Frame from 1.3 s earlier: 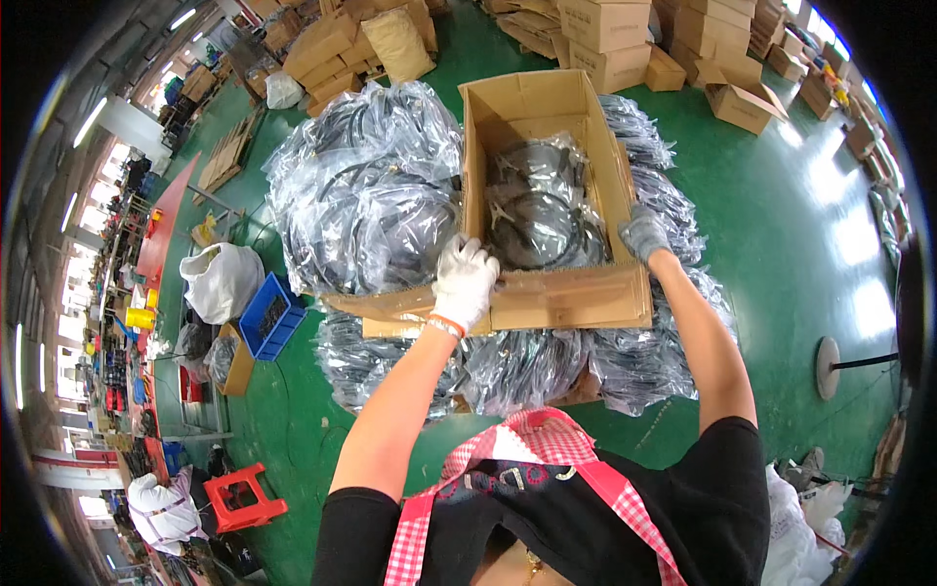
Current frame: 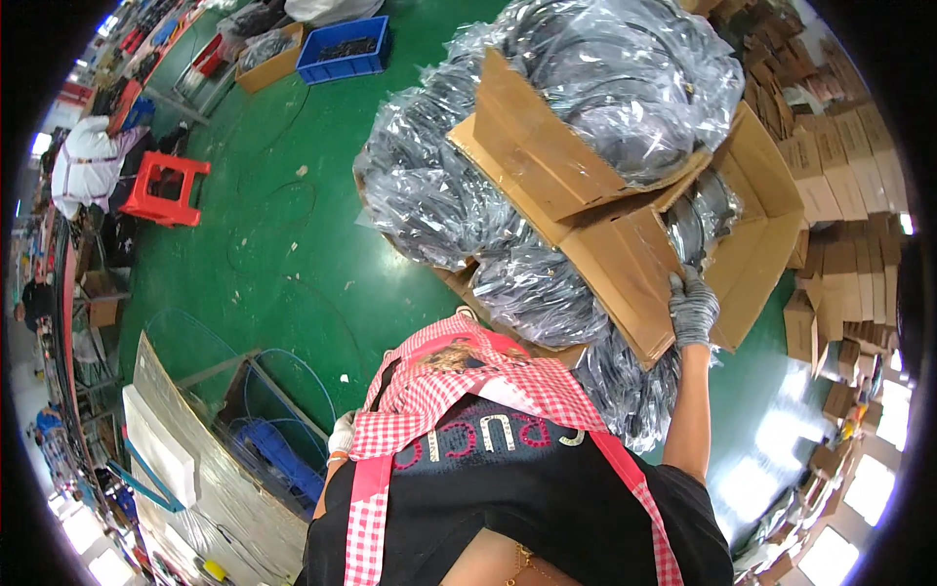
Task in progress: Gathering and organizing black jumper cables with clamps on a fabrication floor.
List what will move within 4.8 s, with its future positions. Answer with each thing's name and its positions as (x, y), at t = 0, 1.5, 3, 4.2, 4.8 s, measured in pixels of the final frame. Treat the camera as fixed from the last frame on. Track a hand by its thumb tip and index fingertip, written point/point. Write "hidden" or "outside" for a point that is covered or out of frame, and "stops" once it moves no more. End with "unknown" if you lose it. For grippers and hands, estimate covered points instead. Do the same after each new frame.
left hand: (363, 410)/(362, 412) (150, 354)/(147, 364) (157, 391)/(163, 388) (142, 493)/(145, 492) (157, 558)/(158, 555)
right hand: (675, 274)/(683, 268) (224, 139)/(228, 141) (108, 403)/(110, 402) (135, 498)/(135, 496) (141, 527)/(142, 525)

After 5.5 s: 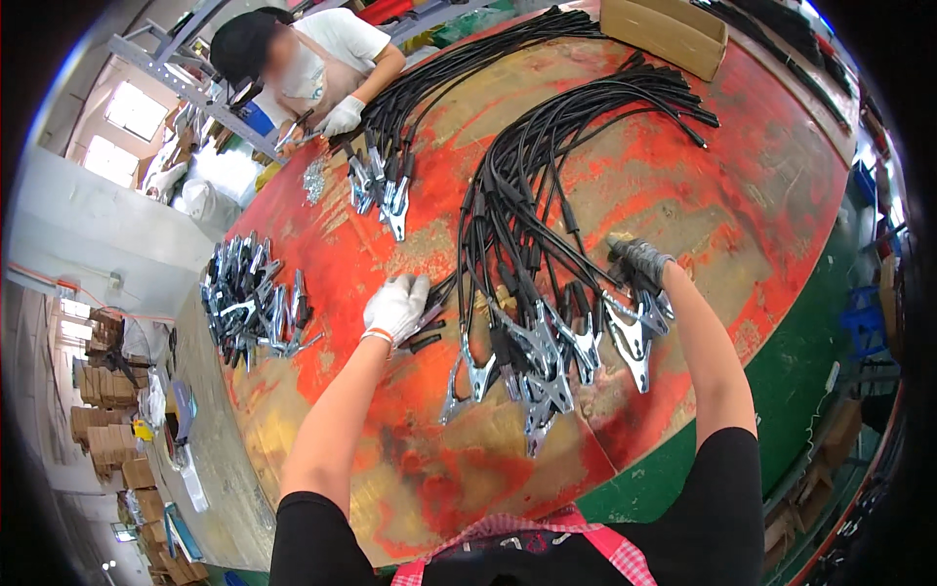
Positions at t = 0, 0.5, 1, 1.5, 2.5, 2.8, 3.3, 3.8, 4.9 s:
bundle of black jumper cables with clamps: (505, 198) (516, 233) (501, 356) (308, 521) (316, 454) (318, 482) (272, 515) (253, 493) (262, 494)
left hand: (426, 280)/(416, 284) (480, 300)/(465, 313) (473, 410)/(471, 409) (234, 533)/(240, 522) (327, 509)/(339, 501) (328, 501)/(335, 490) (297, 512)/(307, 503) (273, 543)/(280, 539) (217, 513)/(223, 515)
right hand: (614, 234)/(611, 255) (597, 303)/(572, 327) (523, 440)/(498, 444) (274, 490)/(266, 500) (299, 448)/(311, 426) (309, 495)/(322, 484) (251, 530)/(257, 512) (264, 492)/(265, 479) (257, 478)/(251, 466)

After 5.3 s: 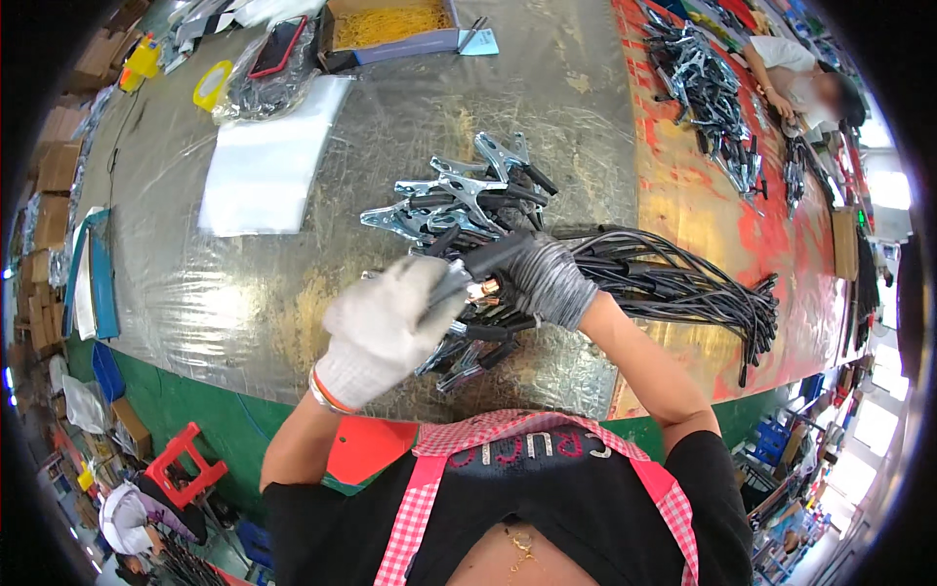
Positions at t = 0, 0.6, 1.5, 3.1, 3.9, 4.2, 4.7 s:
bundle of black jumper cables with clamps: (608, 275) (608, 275) (608, 275) (619, 296) (627, 290) stops
black cable with silver clamp: (564, 246) (649, 181) (634, 193) stops
black cable with silver clamp: hidden hidden hidden hidden (625, 330) (624, 320) (625, 298)
left hand: (455, 293)/(430, 276) (460, 116)/(437, 117) (471, 282)/(454, 266) (472, 322)/(473, 278) (426, 334)/(435, 324) (435, 350)/(416, 298) (434, 313)/(428, 255)
right hand: (497, 284)/(495, 266) (530, 164)/(538, 140) (523, 244)/(531, 230) (590, 341)/(592, 318) (532, 354)/(529, 328) (514, 321)/(519, 301) (486, 317)/(482, 295)

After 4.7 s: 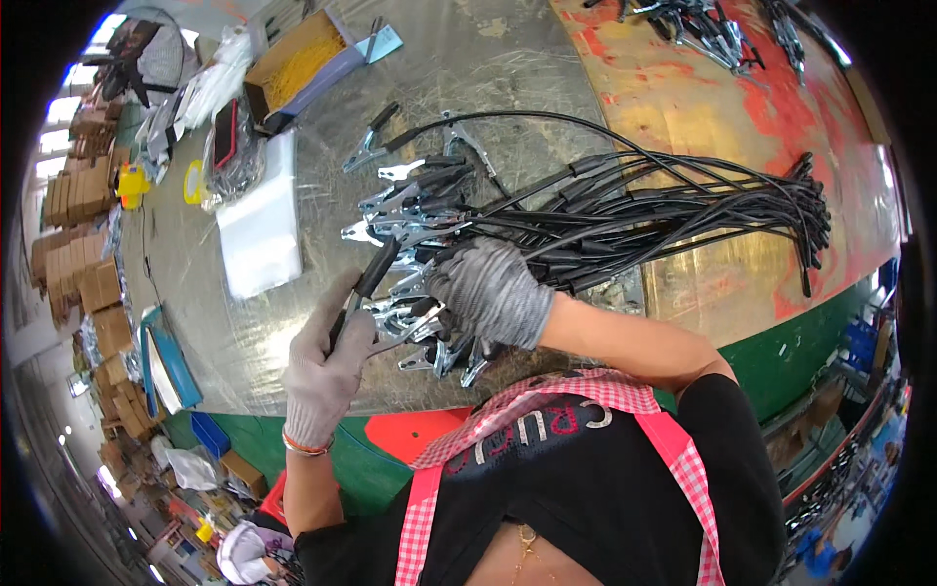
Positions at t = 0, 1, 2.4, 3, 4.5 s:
black cable with silver clamp: (564, 246) (564, 160) (571, 136) stops
black cable with silver clamp: hidden hidden (552, 226) (560, 248) (563, 154)
left hand: (366, 328)/(353, 280) (355, 211)/(328, 189) (416, 257)/(419, 268) (450, 281)/(433, 254) (411, 270)/(395, 271)
right hand: (445, 308)/(437, 288) (558, 161)/(549, 132) (511, 249)/(512, 229) (481, 284)/(468, 265) (521, 254)/(521, 232)

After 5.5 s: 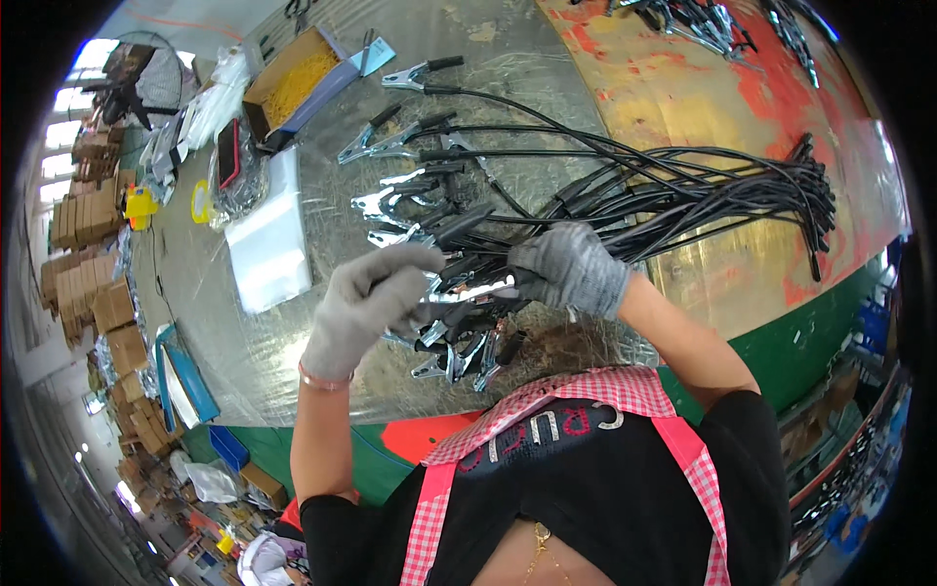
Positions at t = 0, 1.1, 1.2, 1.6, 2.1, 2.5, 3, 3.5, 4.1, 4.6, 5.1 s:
bundle of black jumper cables with clamps: (622, 217) (622, 217) (622, 217) (622, 217) (622, 217) (622, 217) (622, 217) (622, 217) (622, 217) (622, 217) (605, 232)
black cable with silver clamp: (593, 264) (553, 205) (557, 176) (564, 187) stops
black cable with silver clamp: hidden hidden hidden hidden (563, 286) (558, 268) (569, 258) (560, 251) (554, 262) (521, 161) (537, 148)
left hand: (416, 271)/(432, 262) (398, 207)/(398, 195) (340, 199)/(348, 188) (442, 298)/(428, 275) (450, 336)/(430, 301) (436, 306)/(426, 293) (456, 324)/(447, 289) (388, 316)/(365, 289) (399, 323)/(400, 330) (333, 168)/(357, 189) (463, 260)/(436, 202)
right hand: (516, 293)/(522, 270) (446, 244)/(437, 209) (487, 179)/(490, 143) (602, 311)/(609, 278) (511, 313)/(525, 301) (508, 285)/(516, 266) (524, 273)/(531, 259) (493, 285)/(499, 262) (476, 301)/(474, 285) (405, 188)/(405, 165) (474, 188)/(484, 178)

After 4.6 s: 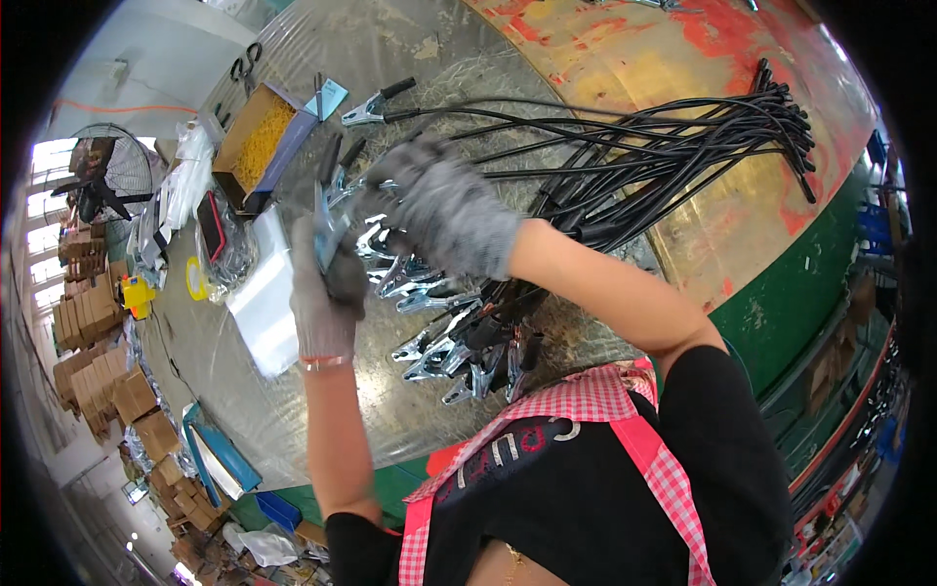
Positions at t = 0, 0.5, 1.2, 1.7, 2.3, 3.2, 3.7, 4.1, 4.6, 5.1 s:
bundle of black jumper cables with clamps: (600, 208) (593, 215) (598, 237) (596, 262) (596, 258) (576, 277) (584, 284) (599, 271) stops
black cable with silver clamp: (490, 168) (504, 150) stops
black cable with silver clamp: hidden hidden hidden (532, 269) (529, 264) (521, 279) (524, 279) (520, 287) (521, 288) (524, 298)
left hand: (310, 223)/(339, 238) (462, 280)/(421, 229) (496, 369)/(452, 312) (509, 403)/(484, 372) (432, 300)/(414, 274) (492, 404)/(459, 413) (410, 317)/(394, 309) (408, 319)/(391, 309) (396, 332)/(378, 322) (436, 360)/(427, 351)
right hand: (384, 225)/(379, 202) (455, 206)/(462, 194) (489, 305)/(481, 293) (591, 219)/(572, 206) (572, 202)/(565, 195) (560, 259)/(552, 246) (554, 287)/(550, 269) (473, 320)/(466, 297) (471, 336)/(469, 316) (503, 283)/(506, 249)

